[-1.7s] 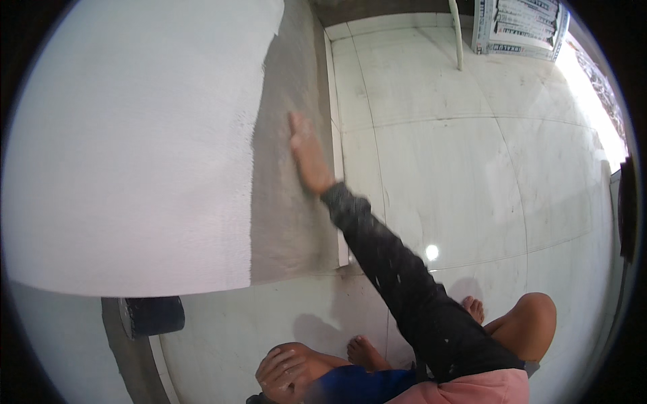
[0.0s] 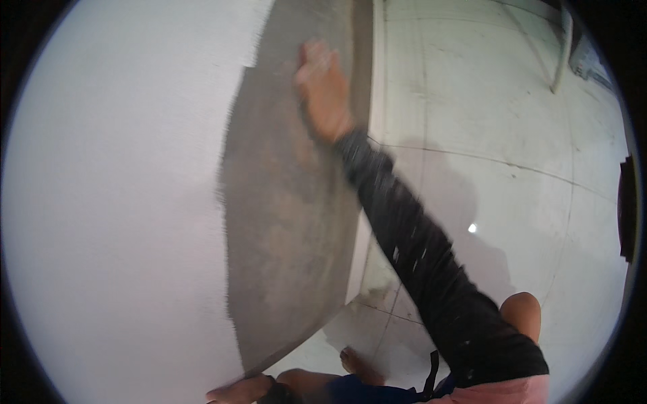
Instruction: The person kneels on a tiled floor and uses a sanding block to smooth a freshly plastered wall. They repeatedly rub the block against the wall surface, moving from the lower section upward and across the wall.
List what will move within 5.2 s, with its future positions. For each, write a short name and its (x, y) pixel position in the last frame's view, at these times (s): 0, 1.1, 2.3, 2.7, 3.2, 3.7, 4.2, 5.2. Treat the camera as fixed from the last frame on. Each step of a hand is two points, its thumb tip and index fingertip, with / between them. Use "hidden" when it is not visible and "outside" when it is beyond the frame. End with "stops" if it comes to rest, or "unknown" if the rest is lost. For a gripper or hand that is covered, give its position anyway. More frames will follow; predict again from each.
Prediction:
reddish-brown sandpaper: (311, 65) (276, 80) (357, 123) (342, 287) (363, 198) (367, 171) (371, 147) (339, 252)
left hand: (216, 394)/(190, 401) outside outside outside outside (171, 398)/outside outside outside
right hand: (294, 98)/(295, 74) (259, 121)/(264, 81) (345, 144)/(354, 124) (337, 256)/(351, 241) (352, 194)/(360, 178) (350, 91)/(359, 79) (364, 162)/(367, 148) (328, 234)/(343, 201)

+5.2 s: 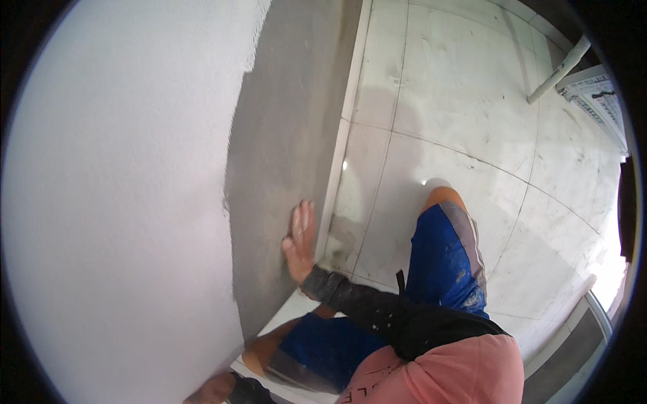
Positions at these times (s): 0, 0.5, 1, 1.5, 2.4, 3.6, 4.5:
reddish-brown sandpaper: (299, 222) (249, 233) (241, 140) (254, 48) outside outside outside
left hand: (185, 384)/(177, 393) (187, 372)/(177, 389) (188, 360)/(179, 385) (220, 374)/(205, 393) (392, 204)/(372, 184) (378, 219)/(364, 203) (408, 137)/(378, 116)
right hand: (289, 205)/(304, 176) (297, 172)/(279, 149) (259, 111)/(250, 77) (239, 70)/(256, 23) outside outside outside

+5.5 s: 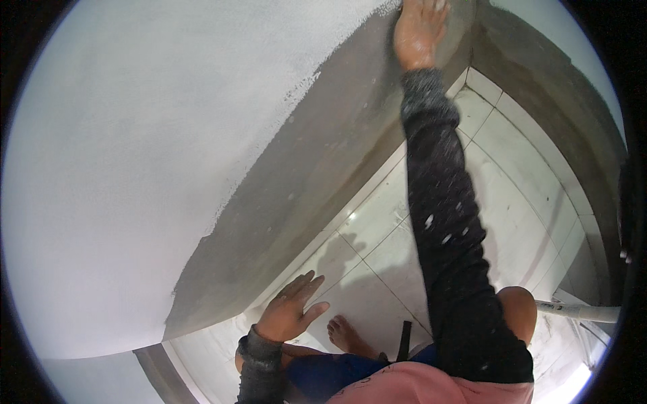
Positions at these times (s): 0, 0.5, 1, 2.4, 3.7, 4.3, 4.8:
reddish-brown sandpaper: (422, 6) (431, 36) (430, 49) (303, 241) (319, 222) (316, 196) (340, 123)
left hand: (326, 305)/(319, 280) (312, 315)/(312, 293) (214, 346)/(205, 319) (360, 348)/(368, 320) (352, 350)/(355, 320) (345, 341)/(352, 311) (268, 339)/(299, 279)
right hand: (375, 6)/outside (383, 36)/(404, 20) (410, 52)/(427, 43) (300, 229)/(325, 211) (343, 191)/(361, 173) (332, 181)/(355, 164) (314, 138)/(355, 105)

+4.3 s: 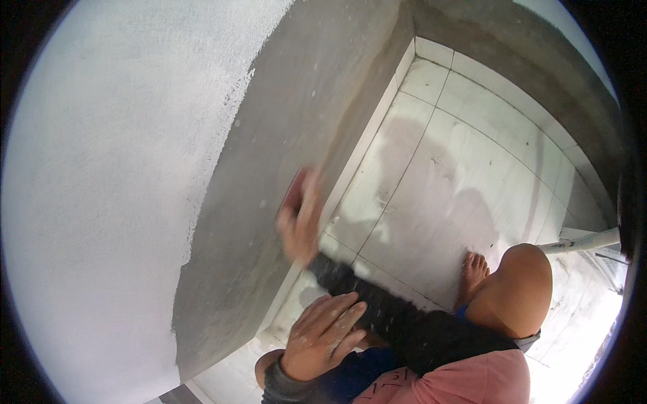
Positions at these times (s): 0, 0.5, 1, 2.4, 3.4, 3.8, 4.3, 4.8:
reddish-brown sandpaper: (296, 195) (305, 111) (323, 48) (261, 88) (282, 69) (256, 184) (313, 127) (329, 165)
left hand: (364, 337)/(363, 304) (280, 355)/(298, 282) (287, 306)/(289, 256) (344, 244)/(344, 212) (345, 289)/(351, 251) (350, 235)/(351, 206) (317, 199)/(302, 167) (317, 179)/(286, 158)
right hand: (310, 176)/(329, 154) (282, 131)/(317, 90) (270, 92)/(318, 59) (249, 92)/(282, 34) (250, 114)/(269, 54) (242, 183)/(246, 126) (294, 146)/(321, 92) (369, 117)/(353, 126)

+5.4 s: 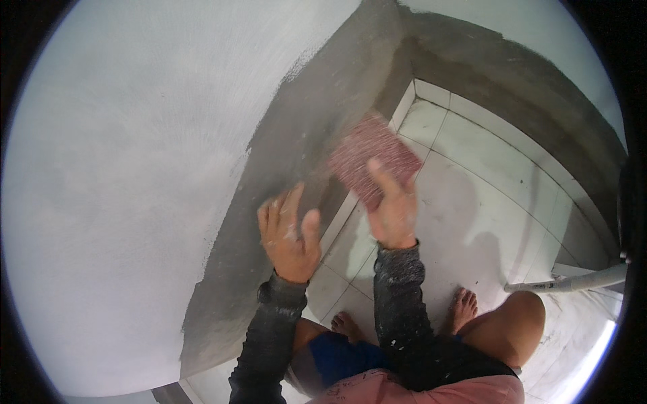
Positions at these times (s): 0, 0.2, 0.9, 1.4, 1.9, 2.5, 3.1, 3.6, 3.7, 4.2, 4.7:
reddish-brown sandpaper: (374, 162) (421, 140) (324, 154) (330, 143) (330, 136) (330, 139) (330, 146) (330, 155) (329, 162) (330, 152) (307, 199)
left hand: (316, 209)/(295, 185) (321, 182)/(301, 140) (318, 244)/(311, 216) (319, 254)/(315, 228) (306, 262)/(305, 239) (309, 273)/(308, 246) (319, 275)/(320, 247) stops
right hand: (373, 171)/(375, 149) (416, 143)/(421, 127) (313, 148)/(326, 146) (308, 140)/(324, 142) (311, 132)/(323, 137) (312, 132)/(325, 135) (313, 133)/(322, 139) (309, 153)/(322, 153) (314, 149)/(326, 151) (326, 156)/(340, 129) (299, 192)/(318, 162)

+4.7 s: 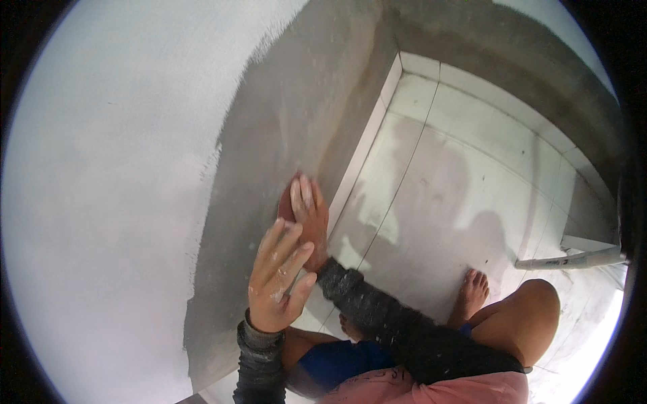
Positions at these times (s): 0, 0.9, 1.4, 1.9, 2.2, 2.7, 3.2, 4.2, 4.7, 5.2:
reddish-brown sandpaper: (295, 198) (312, 113) (309, 133) (308, 87) (301, 101) (303, 54) (274, 142) (329, 182) (382, 133) (405, 106)
left hand: (315, 283)/(312, 252) (334, 298)/(325, 255) (302, 273)/(291, 239) (292, 273)/(284, 242) (286, 275)/(278, 242) (282, 322)/(274, 284) (369, 317)/(377, 299) (314, 165)/(305, 124) (304, 134)/(307, 84) (491, 258)/(495, 201)
right hand: (285, 192)/(301, 156) (293, 147)/(314, 107) (298, 125)/(322, 92) (289, 113)/(314, 74) (292, 102)/(312, 68) (269, 97)/(297, 53) (255, 186)/(265, 141) (333, 173)/(338, 157) (397, 131)/(384, 126) (401, 105)/(402, 91)

